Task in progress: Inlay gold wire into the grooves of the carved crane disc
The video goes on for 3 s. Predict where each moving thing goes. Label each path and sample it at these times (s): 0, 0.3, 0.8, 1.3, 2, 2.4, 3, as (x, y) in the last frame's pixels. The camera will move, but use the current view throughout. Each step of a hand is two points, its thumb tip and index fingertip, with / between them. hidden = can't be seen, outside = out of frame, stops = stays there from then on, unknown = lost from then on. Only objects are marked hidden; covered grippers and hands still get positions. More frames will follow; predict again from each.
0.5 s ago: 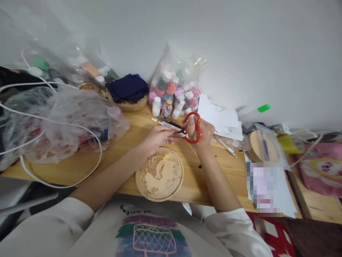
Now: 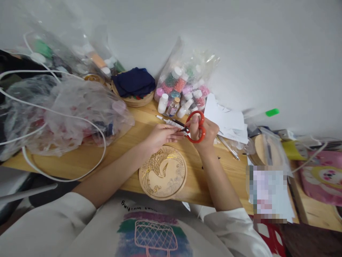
red-handled scissors: (193, 128) (191, 127) (195, 129) (220, 151) (196, 158) (222, 176) (224, 169)
right hand: (195, 116)/(187, 127) (192, 116)/(185, 126) (197, 117)/(188, 128) (217, 146)/(212, 155) (193, 149)/(196, 160) (218, 167)/(226, 179) (183, 138)/(181, 139)

